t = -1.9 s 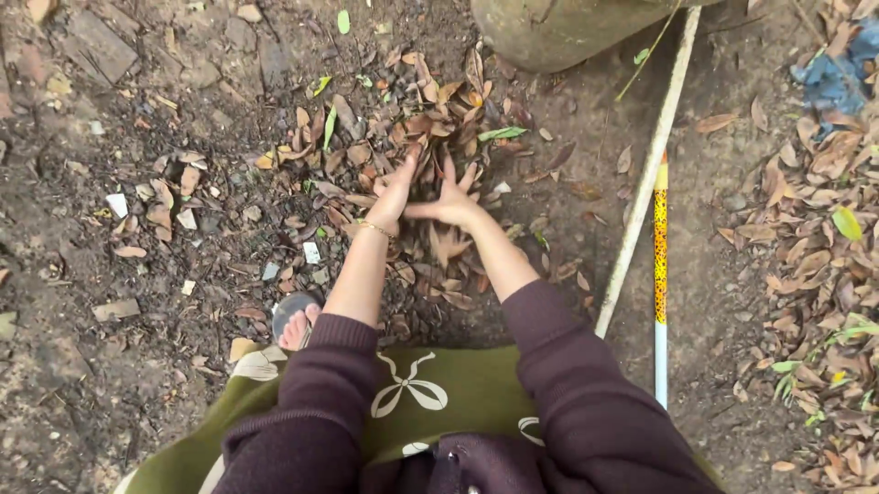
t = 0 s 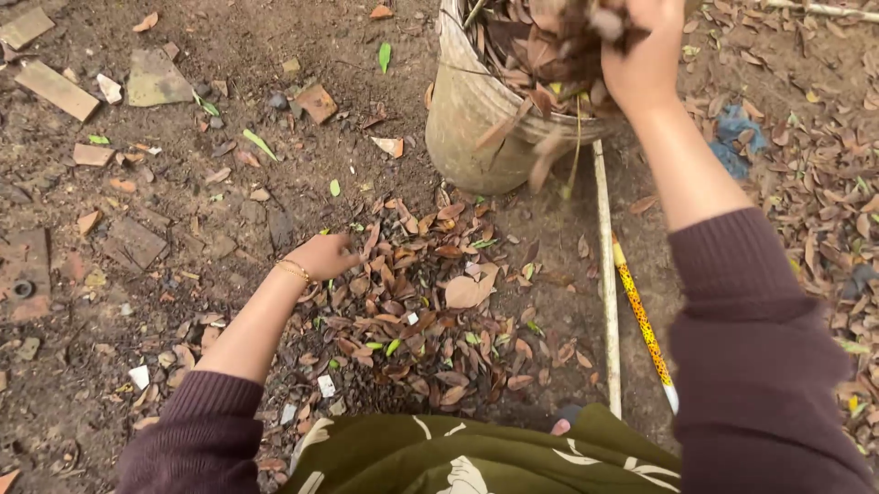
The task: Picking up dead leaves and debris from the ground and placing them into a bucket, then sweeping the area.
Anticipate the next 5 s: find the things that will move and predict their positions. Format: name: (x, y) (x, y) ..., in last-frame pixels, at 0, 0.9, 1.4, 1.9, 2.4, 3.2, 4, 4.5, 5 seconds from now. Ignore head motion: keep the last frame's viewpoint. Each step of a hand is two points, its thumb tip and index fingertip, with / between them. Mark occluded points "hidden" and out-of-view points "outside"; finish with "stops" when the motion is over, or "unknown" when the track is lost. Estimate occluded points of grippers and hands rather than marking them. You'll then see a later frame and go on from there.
first bunch of dead brown leaves: (571, 48) (559, 39) (583, 88) (583, 88) (583, 88) hidden hidden hidden hidden
left hand: (364, 257)/(348, 241) (493, 100)/(455, 111) (311, 224)/(311, 228) (321, 253)/(316, 256) (330, 314)/(300, 315) (374, 312)/(372, 305) (340, 284)/(337, 250) (353, 284)/(344, 269) (432, 307)/(436, 294)
right hand: (606, 21)/(610, 10) (522, 117)/(508, 87) unknown

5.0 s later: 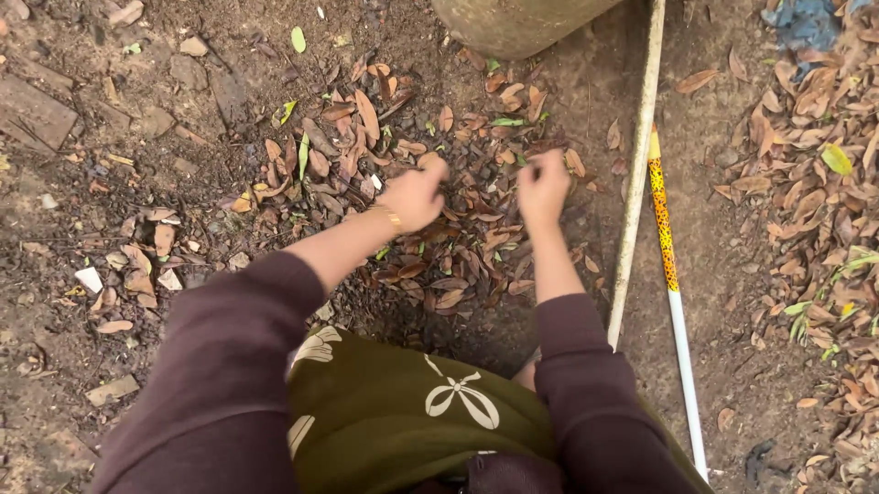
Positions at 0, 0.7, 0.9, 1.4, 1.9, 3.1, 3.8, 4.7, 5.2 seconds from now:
handful of small gray stones: hidden hidden hidden hidden hidden hidden hidden (418, 133) (395, 176)
left hand: (433, 200)/(438, 184) (457, 207)/(467, 199) (470, 205)/(468, 194) (499, 161)/(501, 156) (487, 161)/(493, 133) (404, 139)/(401, 120) (418, 144)/(412, 134) (417, 106)/(427, 100) (366, 144)/(385, 148)
right hand: (526, 168)/(530, 165) (511, 164)/(514, 158) (510, 168)/(516, 159) (554, 173)/(552, 167) (536, 147)/(541, 141) (499, 192)/(515, 185) (490, 187)/(496, 174) (531, 156)/(533, 146) (502, 145)/(495, 145)

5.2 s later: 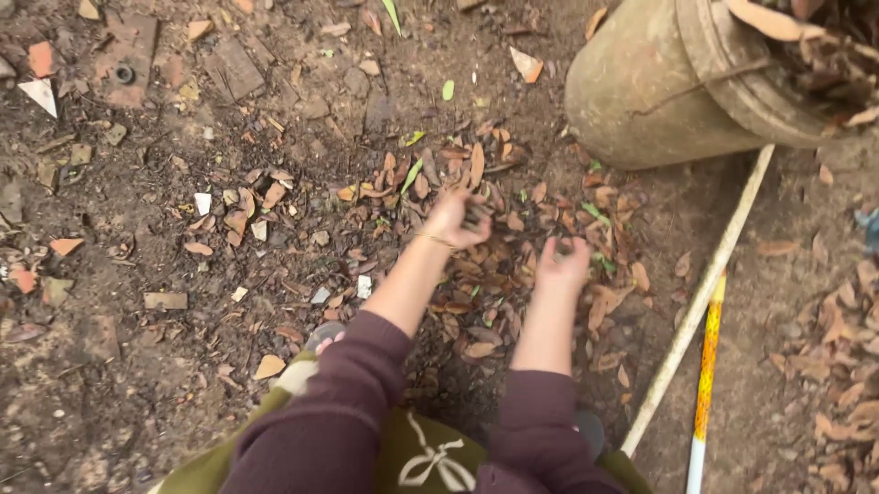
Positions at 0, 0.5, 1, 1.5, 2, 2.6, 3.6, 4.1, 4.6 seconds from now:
right hand: (573, 228)/(568, 226) (499, 141)/(499, 130) (509, 201)/(508, 179) (538, 150)/(534, 152) (359, 189)/(347, 184) (442, 181)/(439, 162) (503, 226)/(498, 218) (423, 231)/(416, 218) (461, 265)/(455, 255)

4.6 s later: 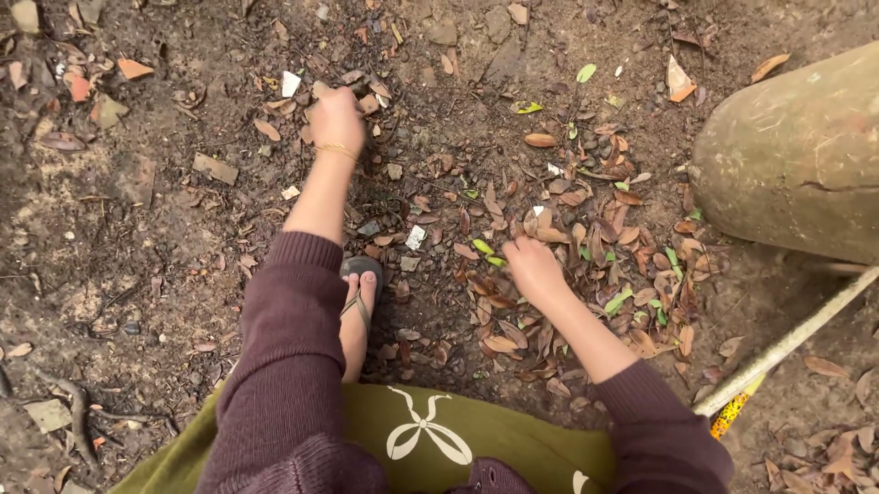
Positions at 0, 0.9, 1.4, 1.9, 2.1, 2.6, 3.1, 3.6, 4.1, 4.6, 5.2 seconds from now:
second bunch of dead brown leaves: hidden hidden hidden hidden hidden hidden (568, 294) (583, 300) (550, 281) (558, 278) (550, 272)
left hand: (353, 109)/(352, 108) (348, 135)/(352, 132) (346, 130)/(349, 129) (510, 226)/(519, 215) (532, 195)/(558, 177) (527, 198)/(535, 190) (606, 240)/(593, 220) (605, 245)/(585, 216) (532, 269)/(502, 241) (531, 286)/(543, 258) (517, 270)/(522, 260)
right hand: (515, 265)/(513, 253) (505, 182)/(503, 176) (570, 255)/(578, 243) (602, 218)/(610, 209) (589, 222)/(601, 225) (594, 298)/(596, 281) (628, 265)/(638, 262) (674, 315)/(693, 321) (560, 285)/(606, 275) (563, 298)/(605, 289) (561, 300)/(601, 289)

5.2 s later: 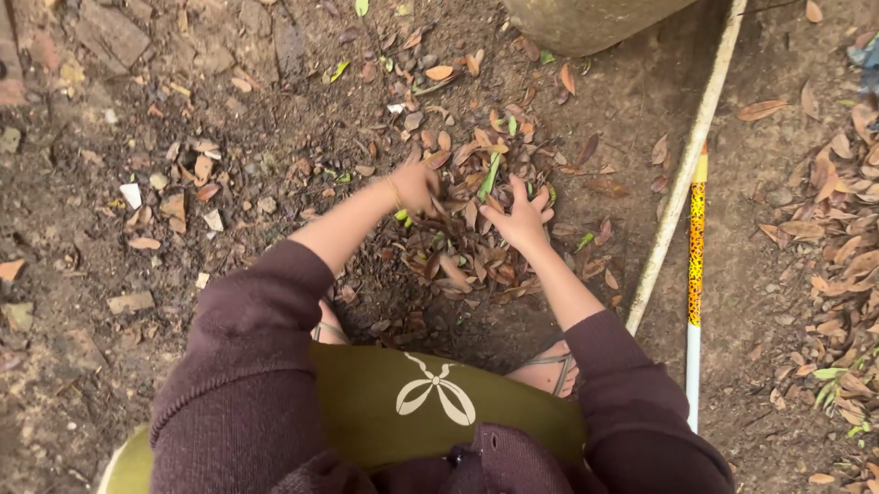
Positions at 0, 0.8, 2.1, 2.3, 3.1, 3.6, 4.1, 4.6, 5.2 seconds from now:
second bunch of dead brown leaves: (464, 192) (453, 210) hidden hidden outside outside hidden hidden hidden
left hand: (430, 211)/(432, 199) (432, 241)/(402, 204) unknown

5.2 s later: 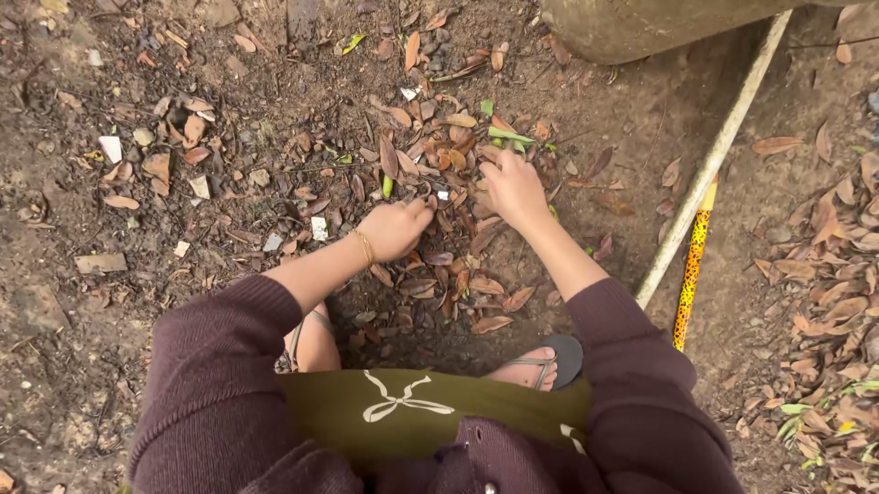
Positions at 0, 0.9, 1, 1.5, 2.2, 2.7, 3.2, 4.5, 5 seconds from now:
handful of small gray-brown stones: hidden (459, 198) (479, 183) (505, 194) (543, 211) (510, 150) hidden hidden hidden
left hand: (411, 232)/(419, 219) (458, 212)/(455, 192) (481, 194)/(476, 179) (476, 190)/(476, 186) (549, 182)/(560, 204) (515, 98)/(521, 122) outside (506, 169)/(523, 122) (502, 233)/(510, 210)
right hand: (487, 182)/(486, 169) (480, 223)/(477, 210) (483, 226)/(483, 214) (576, 189)/(587, 178) (558, 280)/(585, 238) (490, 375)/(495, 345) (589, 270)/(604, 258) (516, 192)/(527, 171) (571, 188)/(586, 182)

